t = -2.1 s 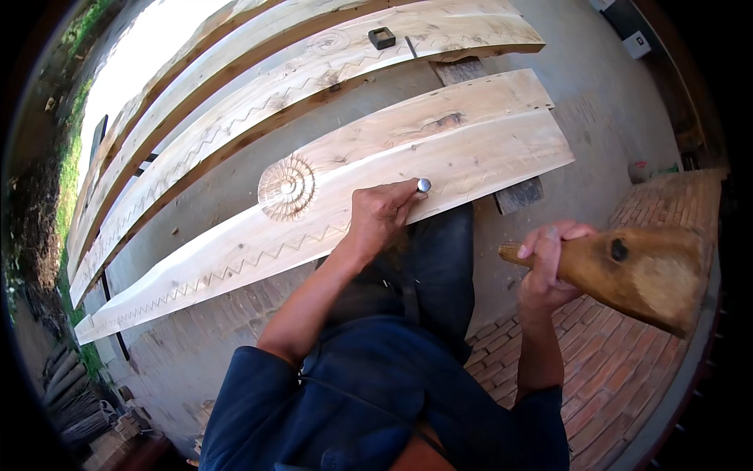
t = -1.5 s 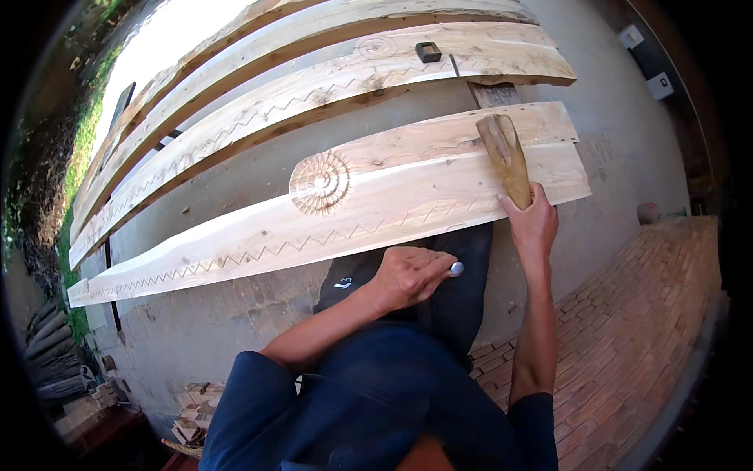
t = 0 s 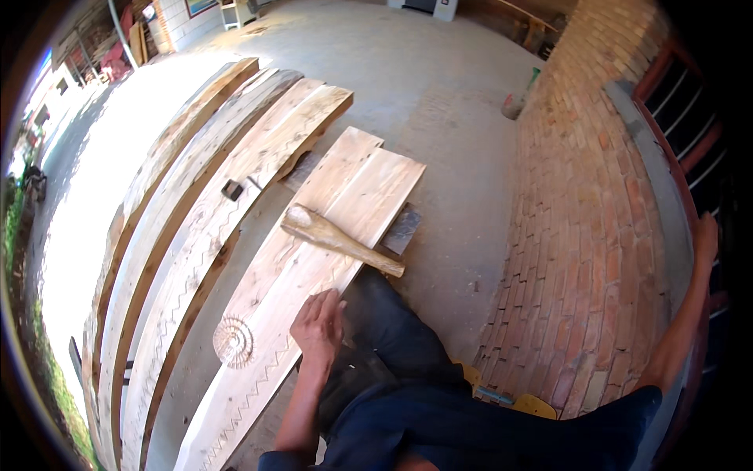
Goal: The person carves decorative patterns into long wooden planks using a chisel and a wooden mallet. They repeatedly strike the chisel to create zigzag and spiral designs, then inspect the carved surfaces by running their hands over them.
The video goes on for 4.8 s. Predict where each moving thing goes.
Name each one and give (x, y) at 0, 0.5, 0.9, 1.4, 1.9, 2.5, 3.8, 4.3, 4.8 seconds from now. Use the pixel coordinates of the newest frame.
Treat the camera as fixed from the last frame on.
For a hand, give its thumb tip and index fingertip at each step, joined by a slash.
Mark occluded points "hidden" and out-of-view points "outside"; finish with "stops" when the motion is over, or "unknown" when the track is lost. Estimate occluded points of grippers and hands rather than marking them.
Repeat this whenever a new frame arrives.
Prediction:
wooden mallet: (337, 239) (337, 239) (337, 239) (297, 241) (320, 275) (356, 336) (356, 334) (361, 329) (368, 322)
small dark metal chisel: (254, 183) (254, 183) (254, 183) (221, 192) (225, 185) (186, 186) (189, 196) (339, 173) (362, 162)
left hand: (333, 305)/(328, 293) (322, 314)/(318, 303) (271, 286)/(265, 276) (228, 195)/(224, 195) (228, 190)/(224, 189) (186, 184)/(185, 187) (192, 196)/(189, 199) (337, 170)/(338, 172) (362, 162)/(363, 164)

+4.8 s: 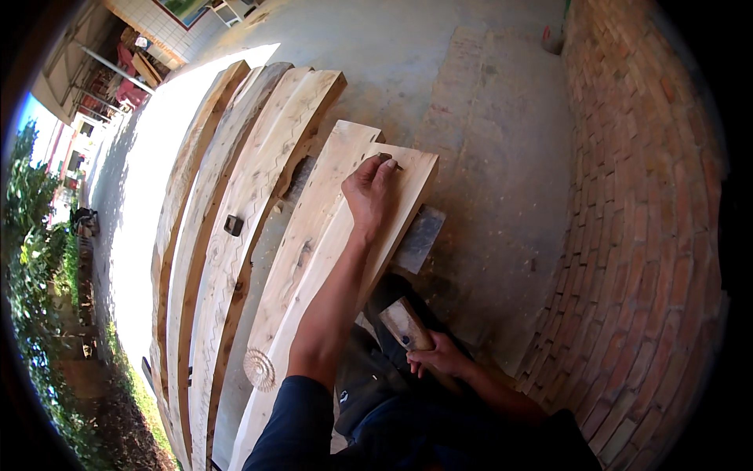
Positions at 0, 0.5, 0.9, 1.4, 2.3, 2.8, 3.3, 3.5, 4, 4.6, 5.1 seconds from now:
wooden mallet: (413, 334) (413, 335) (412, 335) (412, 335) (468, 161) (458, 150) (487, 157) (499, 231) (479, 278) (471, 279) (565, 171)
small dark metal chisel: (391, 160) (397, 166) (398, 164) (398, 166) (405, 166) (407, 167) (389, 162) (366, 178) (384, 185) (390, 183) (394, 185)
left hand: (389, 162)/(392, 162) (397, 171)/(395, 170) (401, 170)/(396, 168) (401, 171)/(397, 170) (411, 171)/(405, 164) (414, 171)/(409, 165) (392, 167)/(392, 164) (368, 177)/(374, 178) (387, 187)/(387, 187) (396, 189)/(389, 183) (399, 190)/(391, 183)
right hand: (409, 355)/(406, 344) (410, 355)/(407, 347) (410, 355)/(406, 346) (410, 356)/(406, 348) (485, 181)/(489, 152) (481, 162)/(477, 139) (485, 190)/(498, 165) (484, 255)/(497, 241) (469, 300)/(482, 288) (463, 301)/(474, 287) (491, 193)/(505, 189)

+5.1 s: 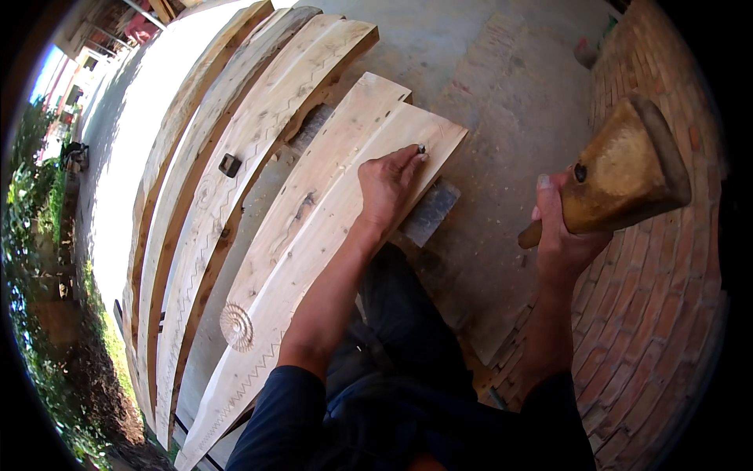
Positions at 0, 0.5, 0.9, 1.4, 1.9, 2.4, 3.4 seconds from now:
wooden mallet: (606, 183) (569, 134) (515, 254) (471, 285) (467, 280) (467, 262) (485, 137)
small dark metal chisel: (421, 150) (424, 149) (372, 152) (396, 164) (401, 165) (407, 166) (413, 165)
left hand: (421, 157)/(414, 147) (421, 156)/(417, 151) (374, 153)/(381, 152) (396, 170)/(393, 163) (400, 171)/(396, 167) (406, 173)/(401, 164) (410, 177)/(405, 170)
right hand: (530, 182)/(543, 182) (518, 164)/(537, 154) (485, 269)/(494, 271) (451, 302)/(462, 299) (450, 299)/(462, 296) (454, 283)/(469, 272) (503, 179)/(515, 144)

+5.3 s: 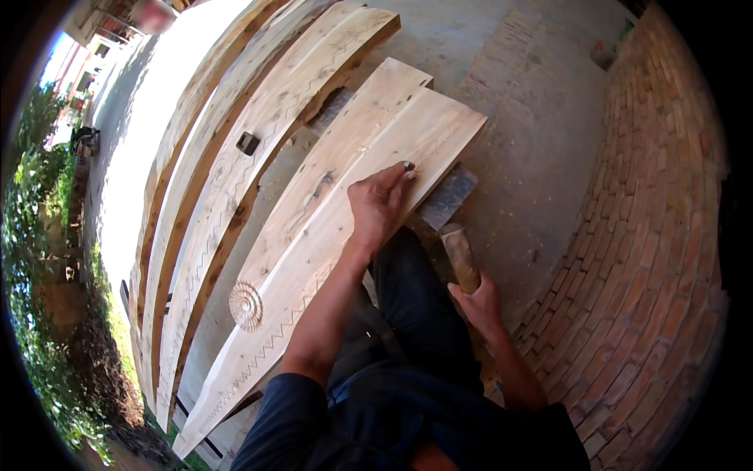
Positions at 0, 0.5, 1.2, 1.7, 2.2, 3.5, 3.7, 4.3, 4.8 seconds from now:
wooden mallet: (462, 263) (454, 165) (480, 256) (464, 272) (457, 270) (455, 278) (451, 280) (448, 280) (580, 219)
small dark metal chisel: (409, 167) (414, 174) (371, 182) (391, 182) (396, 183) (365, 199) (371, 200) (378, 199) (379, 201)
left hand: (408, 174)/(405, 166) (411, 176)/(407, 168) (372, 184)/(374, 181) (390, 188)/(387, 181) (393, 189)/(391, 181) (365, 202)/(366, 198) (371, 205)/(370, 199) (376, 205)/(373, 199) (380, 209)/(375, 199)
right hand: (452, 281)/(468, 268) (492, 186)/(496, 164) (464, 281)/(478, 271) (452, 295)/(467, 284) (450, 292)/(465, 280) (449, 303)/(467, 289) (446, 304)/(463, 291) (444, 304)/(459, 289) (473, 229)/(487, 228)

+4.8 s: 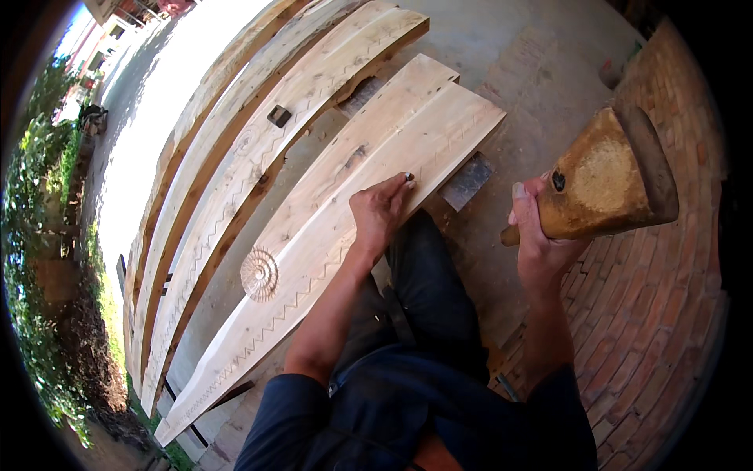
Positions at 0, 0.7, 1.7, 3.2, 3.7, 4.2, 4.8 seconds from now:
wooden mallet: (594, 186) (482, 245) (462, 261) (480, 253) (454, 279) (454, 278) (456, 269)
small dark metal chisel: (409, 178) (372, 182) (391, 191) (357, 205) (364, 206) (375, 208) (384, 209)
left hand: (409, 184)/(405, 175) (372, 183)/(376, 181) (388, 196)/(386, 188) (357, 207)/(361, 203) (364, 210)/(365, 203) (376, 214)/(374, 206) (380, 216)/(378, 207)
right hand: (506, 193)/(518, 193) (472, 269)/(488, 256) (458, 285)/(473, 273) (459, 281)/(463, 274) (437, 297)/(445, 302) (438, 295)/(444, 299) (441, 288)/(451, 289)

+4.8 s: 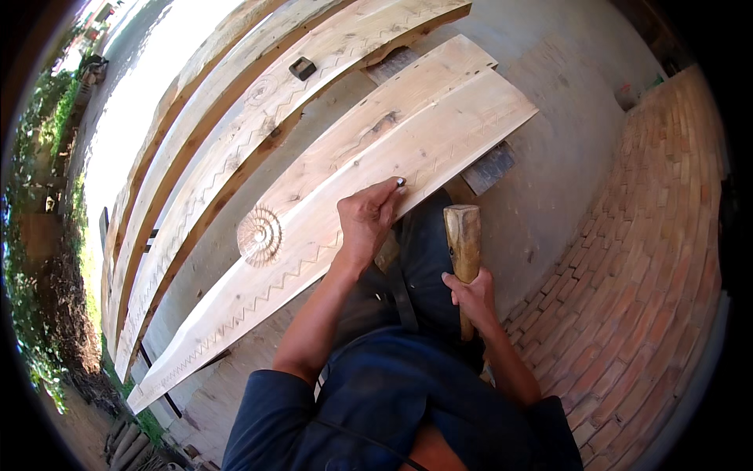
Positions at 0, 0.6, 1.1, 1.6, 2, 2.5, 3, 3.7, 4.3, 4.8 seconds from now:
wooden mallet: (465, 253) (483, 172) (461, 252) (442, 261) (441, 261) (502, 217) (465, 174) (448, 243) (445, 243) (438, 234)
small dark metal chisel: (401, 183) (403, 183) (362, 188) (372, 192) (375, 194) (384, 196) (384, 200) (347, 213) (355, 212) (358, 212)
left hand: (396, 189)/(396, 179) (398, 194)/(399, 183) (363, 192)/(365, 187) (373, 200)/(371, 193) (374, 200)/(372, 193) (381, 203)/(379, 194) (378, 207)/(380, 197) (346, 218)/(349, 211) (355, 219)/(355, 211) (356, 219)/(356, 210)
right hand: (448, 271)/(457, 273) (501, 207)/(514, 183) (448, 283)/(461, 274) (433, 290)/(447, 281) (433, 289)/(446, 281) (473, 250)/(489, 234) (481, 208)/(492, 184) (441, 274)/(457, 261) (439, 273)/(454, 260) (435, 264)/(450, 248)

